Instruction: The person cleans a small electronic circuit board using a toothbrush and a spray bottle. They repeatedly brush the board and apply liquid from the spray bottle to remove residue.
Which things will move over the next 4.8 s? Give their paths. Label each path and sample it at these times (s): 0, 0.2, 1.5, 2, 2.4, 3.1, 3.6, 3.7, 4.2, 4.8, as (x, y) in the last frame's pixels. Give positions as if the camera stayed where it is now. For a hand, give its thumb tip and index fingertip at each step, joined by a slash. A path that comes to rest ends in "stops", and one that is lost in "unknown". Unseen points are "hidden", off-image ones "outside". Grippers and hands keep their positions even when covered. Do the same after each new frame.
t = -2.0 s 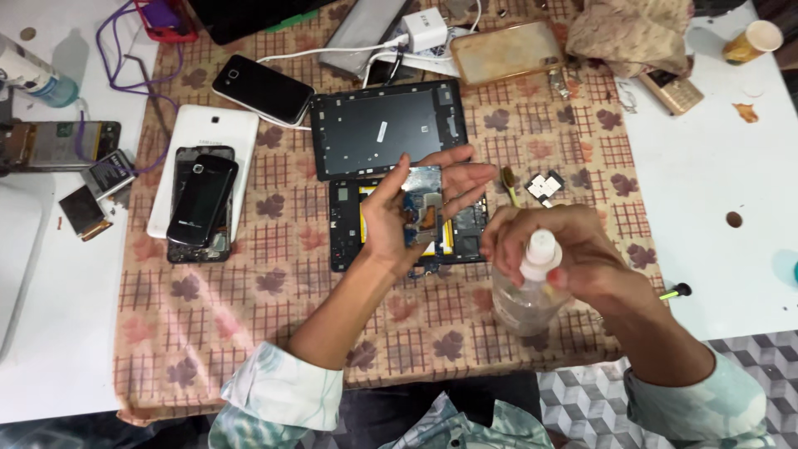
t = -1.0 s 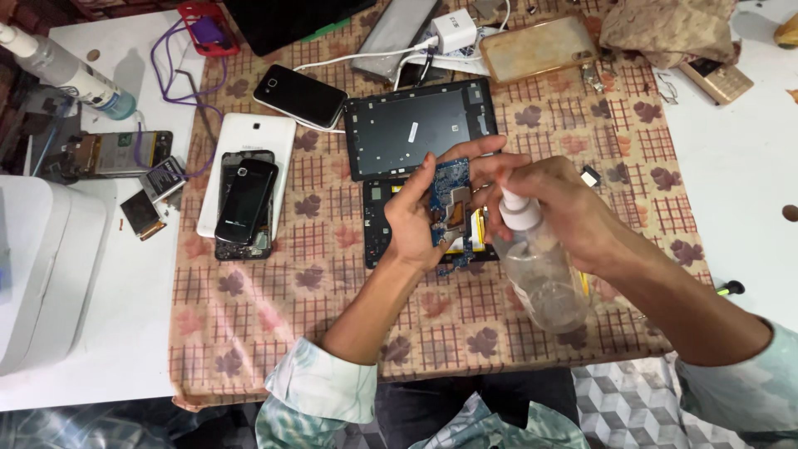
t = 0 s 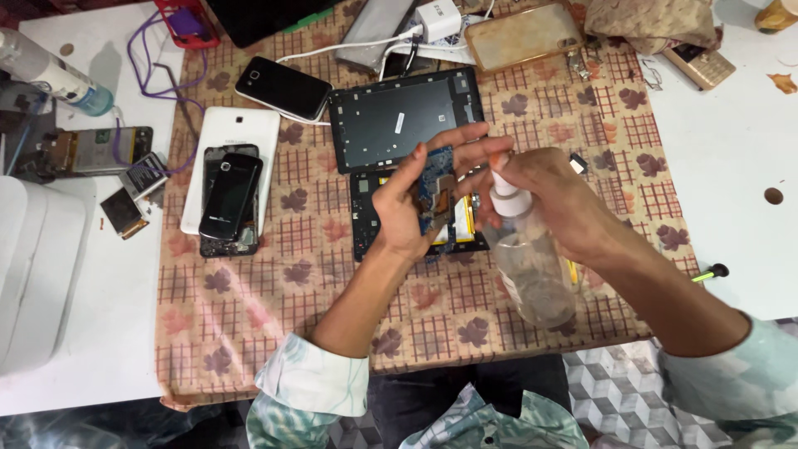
small blue circuit board: (436, 191) (431, 185) (432, 190) (439, 196) (428, 192) (417, 186) (423, 187) (423, 188) (438, 200) (444, 207)
clear plastic spray bottle: (529, 257) (527, 259) (534, 264) (538, 272) (652, 97) (631, 60) stops
yellow-orange toothbrush: (531, 183) (531, 183) (531, 183) (531, 183) (531, 183) (531, 183) (562, 203) (563, 200) (474, 210) (468, 209)
left hand: (418, 144)/(484, 127) (409, 138)/(474, 123) (414, 148)/(483, 131) (419, 145)/(489, 134) (405, 139)/(473, 130) (391, 135)/(453, 123) (389, 131)/(459, 118) (391, 128)/(461, 119) (377, 136)/(484, 136) (392, 139)/(504, 151)
right hand: (502, 159)/(485, 202) (511, 164)/(485, 213) (490, 211)/(489, 241) (492, 205)/(481, 235) outside/(694, 54) (709, 86)/outside (562, 222)/(570, 205) (574, 230)/(569, 204) (477, 253)/(468, 217) (477, 265)/(464, 225)

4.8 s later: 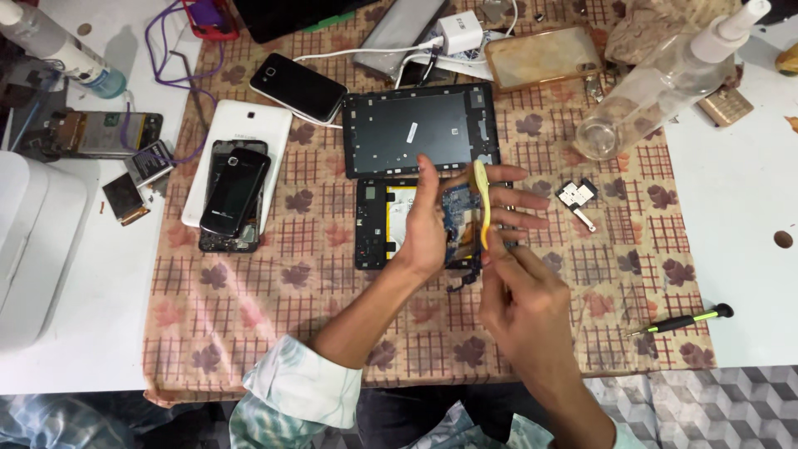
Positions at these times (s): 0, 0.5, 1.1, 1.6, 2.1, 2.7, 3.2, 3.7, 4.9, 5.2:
small blue circuit board: (458, 224) (450, 219) (440, 213) (469, 219) (438, 215) (451, 233) (443, 231) (442, 225) (441, 224) (447, 230)
yellow-orange toothbrush: (485, 231) (482, 239) (475, 267) (518, 232) (452, 270) (461, 256) (457, 244) (451, 261) (448, 249) (457, 245)
left hand: (412, 155)/(522, 174) (400, 158)/(512, 169) (422, 147)/(462, 184) (431, 154)/(498, 148) (397, 157)/(474, 144) (387, 154)/(463, 192) (379, 157)/(480, 176) (361, 154)/(473, 163) (367, 152)/(476, 164) (383, 156)/(493, 174)
right hand: (486, 285)/(477, 244) (484, 289)/(476, 269) (482, 300)/(477, 262) (495, 259)/(494, 253) (453, 278)/(456, 247) (475, 270)/(472, 242) (469, 267)/(464, 240) (470, 290)/(456, 259) (461, 270)/(461, 247) (471, 268)/(469, 247)

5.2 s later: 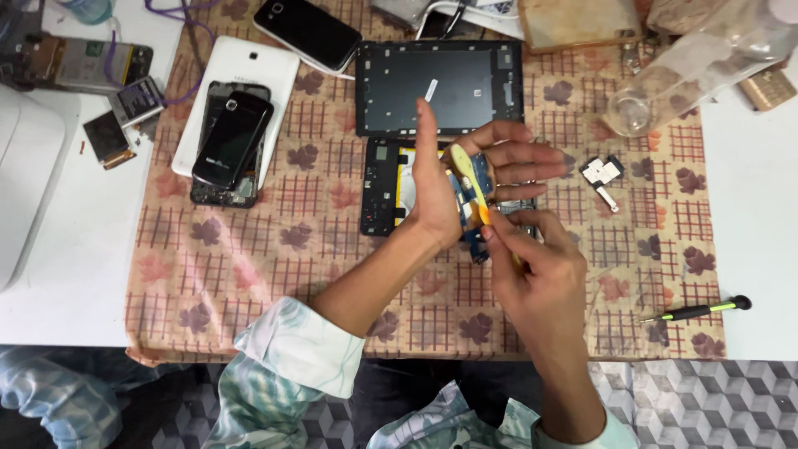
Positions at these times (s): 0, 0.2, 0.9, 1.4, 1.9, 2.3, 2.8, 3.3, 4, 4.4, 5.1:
small blue circuit board: (469, 196) (452, 177) (454, 192) (439, 176) (445, 180) (444, 174) (451, 187) (444, 191) (446, 192) (450, 188) (418, 168)
yellow-orange toothbrush: (484, 212) (474, 240) (461, 216) (454, 237) (478, 216) (461, 212) (455, 226) (480, 218) (479, 199) (449, 234) (455, 272)
left hand: (407, 107)/(526, 138) (377, 102)/(501, 119) (377, 101)/(501, 128) (362, 94)/(495, 120) (363, 103)/(497, 119) (362, 123)/(486, 135) (380, 92)/(532, 109) (388, 74)/(541, 116) (454, 147)/(537, 113) (412, 83)/(511, 116) (404, 105)/(443, 85)
right hand: (490, 239)/(490, 216) (484, 257)/(478, 238) (475, 249)/(468, 225) (462, 254)/(457, 230) (475, 254)/(471, 226) (457, 262)/(454, 239) (458, 268)/(461, 232) (481, 261)/(483, 226) (480, 251)/(484, 213) (453, 281)/(455, 249) (467, 298)/(465, 276)

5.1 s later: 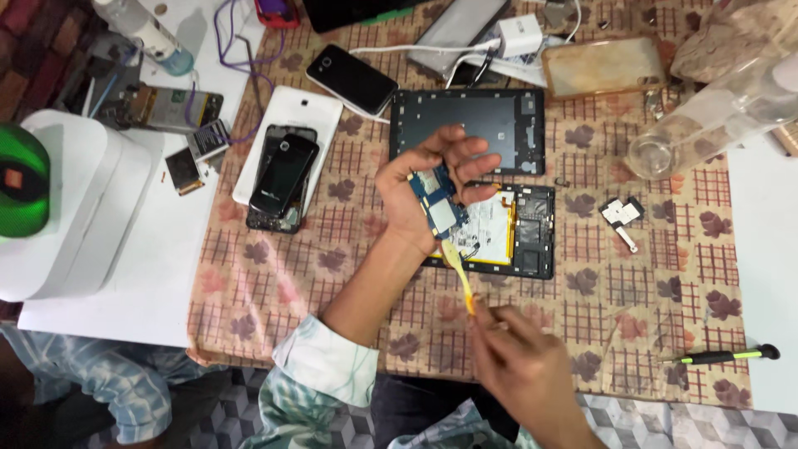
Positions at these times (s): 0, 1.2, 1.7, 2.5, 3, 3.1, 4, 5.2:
small blue circuit board: (438, 203) (471, 188) (455, 189) (459, 194) (469, 194) (465, 196) (460, 191) (447, 188)
yellow-orange toothbrush: (470, 301) (521, 244) (530, 230) (512, 237) (522, 233) (538, 227) (505, 238) (506, 261)
left hand: (427, 148)/(462, 132) (423, 120)/(513, 146) (419, 132)/(490, 146) (424, 131)/(494, 152) (433, 136)/(497, 159) (428, 136)/(489, 162) (423, 129)/(484, 163) (444, 165)/(469, 163)
right hand: (481, 326)/(479, 304) (526, 248)/(531, 251) (529, 238)/(536, 224) (525, 241)/(522, 225) (532, 240)/(528, 225) (539, 234)/(536, 219) (523, 241)/(518, 228) (510, 270)/(506, 259)

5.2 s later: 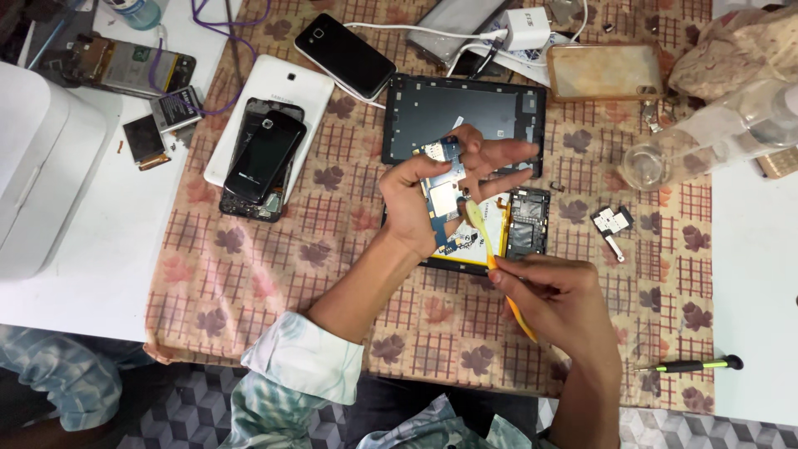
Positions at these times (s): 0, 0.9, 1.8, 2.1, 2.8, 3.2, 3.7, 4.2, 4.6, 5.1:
small blue circuit board: (443, 188) (464, 206) (438, 186) (436, 186) (433, 184) (440, 188) (434, 186) (440, 191) (413, 179) (431, 183)
yellow-orange toothbrush: (494, 266) (505, 249) (495, 252) (496, 260) (466, 273) (476, 263) (467, 267) (461, 262) (453, 284) (455, 275)
left hand: (441, 162)/(468, 163) (457, 185)/(467, 193) (431, 170)/(441, 176) (431, 169)/(442, 176) (420, 138)/(431, 170) (412, 124)/(436, 172) (390, 117)/(434, 172) (395, 114)/(432, 173) (374, 99)/(408, 158) (400, 101)/(427, 165)
right hand: (498, 276)/(494, 263) (507, 263)/(505, 244) (502, 268)/(500, 251) (498, 272)/(496, 255) (482, 290)/(474, 270) (483, 280)/(479, 263) (476, 283)/(470, 268) (469, 283)/(468, 268) (459, 301)/(456, 282) (457, 292)/(452, 275)

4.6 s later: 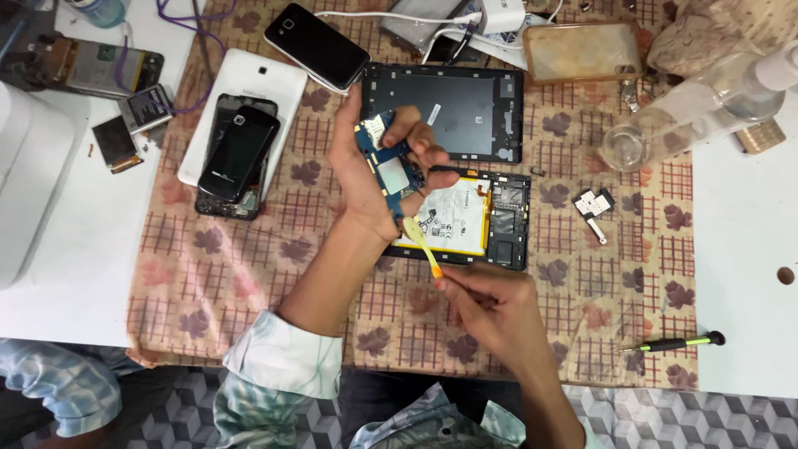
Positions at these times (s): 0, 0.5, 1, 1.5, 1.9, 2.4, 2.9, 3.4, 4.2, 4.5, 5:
small blue circuit board: (390, 166) (408, 169) (412, 176) (407, 173) (390, 166) (389, 165) (389, 167) (423, 180) (450, 200) (452, 202) (478, 210)
yellow-orange toothbrush: (436, 271) (439, 262) (434, 271) (435, 276) (447, 272) (468, 271) (448, 273) (445, 257) (485, 246) (481, 243) (499, 237)
left hand: (346, 85)/(384, 145) (372, 86)/(403, 151) (369, 93)/(413, 158) (362, 93)/(402, 157) (344, 92)/(380, 145) (344, 89)/(378, 144) (350, 92)/(380, 146) (360, 100)/(425, 166) (412, 128)/(460, 194) (424, 135)/(469, 196) (463, 165)/(524, 219)
right hand: (443, 287)/(440, 269) (441, 278)/(436, 262) (438, 281)/(435, 268) (437, 287)/(437, 302) (456, 285)/(456, 292) (469, 280)/(466, 291) (455, 285)/(452, 298) (452, 276)/(452, 294) (481, 260)/(479, 285) (474, 265)/(470, 287) (495, 255)/(488, 282)

